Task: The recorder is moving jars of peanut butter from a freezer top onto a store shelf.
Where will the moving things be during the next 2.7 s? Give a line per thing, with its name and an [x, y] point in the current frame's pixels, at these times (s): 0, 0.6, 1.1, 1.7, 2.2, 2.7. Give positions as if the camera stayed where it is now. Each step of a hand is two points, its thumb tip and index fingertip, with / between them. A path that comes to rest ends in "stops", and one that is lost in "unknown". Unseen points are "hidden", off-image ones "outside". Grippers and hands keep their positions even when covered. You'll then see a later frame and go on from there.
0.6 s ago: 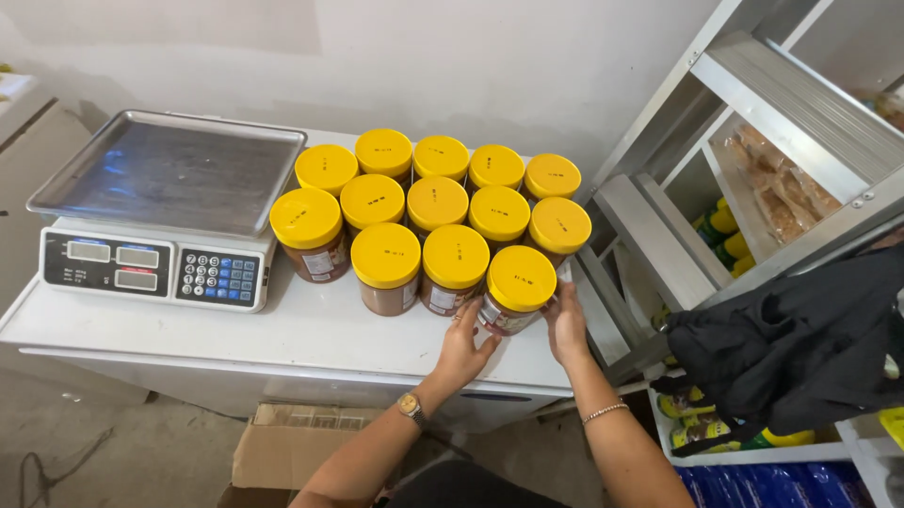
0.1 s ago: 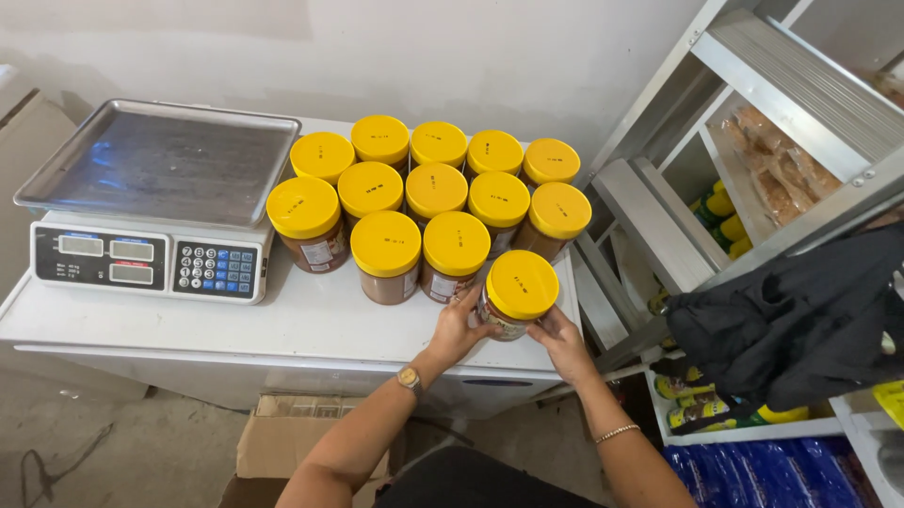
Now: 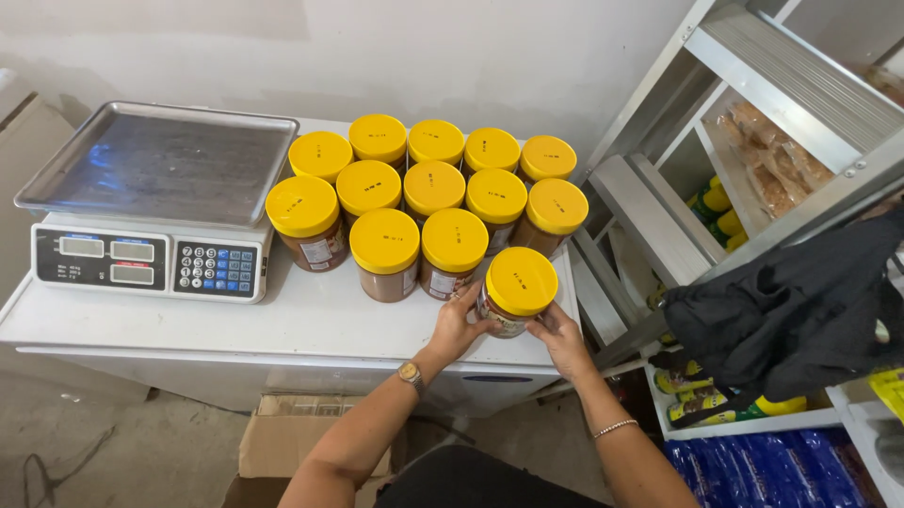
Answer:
yellow-lidded peanut butter jar: [517, 294] [700, 389] outside hidden hidden hidden
left hand: [500, 329]/[482, 282] [659, 425]/[664, 345] outside unknown
right hand: [529, 325]/[533, 297] [675, 447]/[725, 396] outside unknown

